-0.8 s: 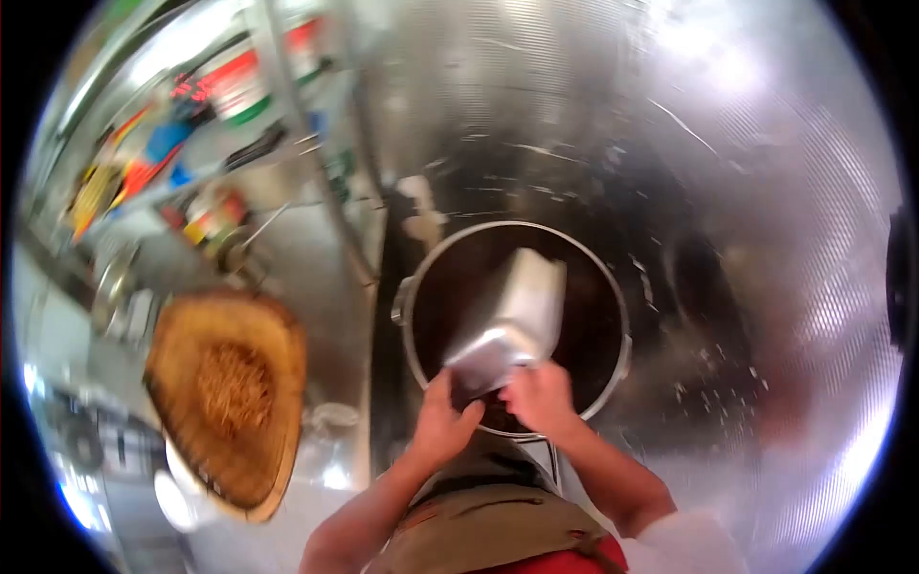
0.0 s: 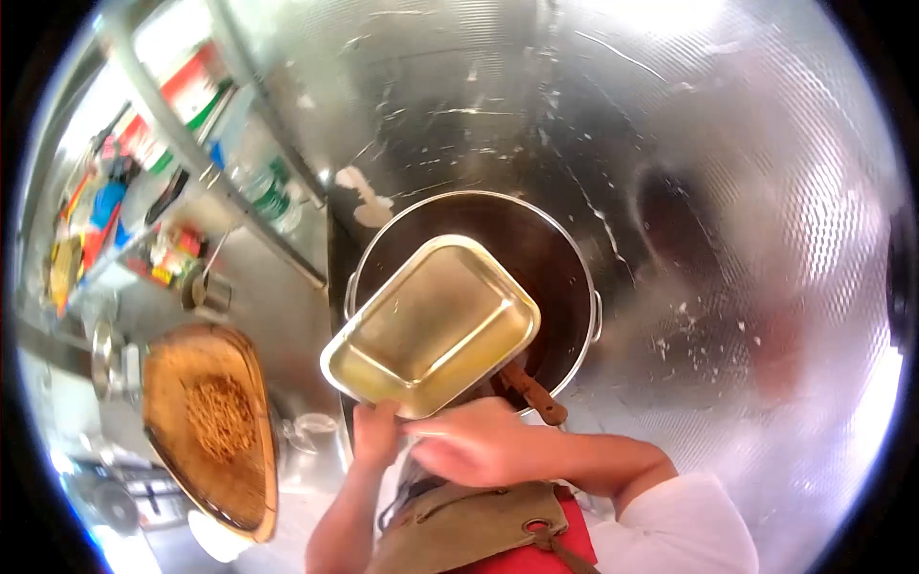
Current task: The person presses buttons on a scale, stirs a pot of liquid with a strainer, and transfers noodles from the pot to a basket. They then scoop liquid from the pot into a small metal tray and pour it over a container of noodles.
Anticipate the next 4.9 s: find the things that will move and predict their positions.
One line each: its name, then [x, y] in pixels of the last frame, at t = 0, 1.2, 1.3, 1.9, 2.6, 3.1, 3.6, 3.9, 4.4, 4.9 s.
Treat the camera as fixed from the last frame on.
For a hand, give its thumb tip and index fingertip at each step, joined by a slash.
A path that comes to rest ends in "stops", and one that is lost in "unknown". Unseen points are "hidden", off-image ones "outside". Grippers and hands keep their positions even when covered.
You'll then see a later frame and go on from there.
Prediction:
rectangular metal tray: [431, 327] [434, 310] [454, 306] [442, 260] [393, 275] [424, 290] [427, 297] [416, 300] [434, 274] [486, 286]
left hand: [397, 403]/[404, 396] [424, 393]/[439, 388] [447, 388]/[461, 383] [449, 416]/[478, 416] [366, 491]/[377, 493] [353, 493]/[363, 493] [363, 500]/[374, 497] [353, 498]/[365, 496] [363, 505]/[372, 502] [405, 535]/[414, 533]
right hand: [429, 447]/[418, 437] [515, 339]/[506, 340] [507, 336]/[504, 335] [485, 286]/[507, 288] [444, 295]/[461, 298] [427, 251]/[452, 247] [390, 278]/[407, 260] [382, 281]/[400, 264] [416, 253]/[436, 241] [501, 258]/[495, 260]

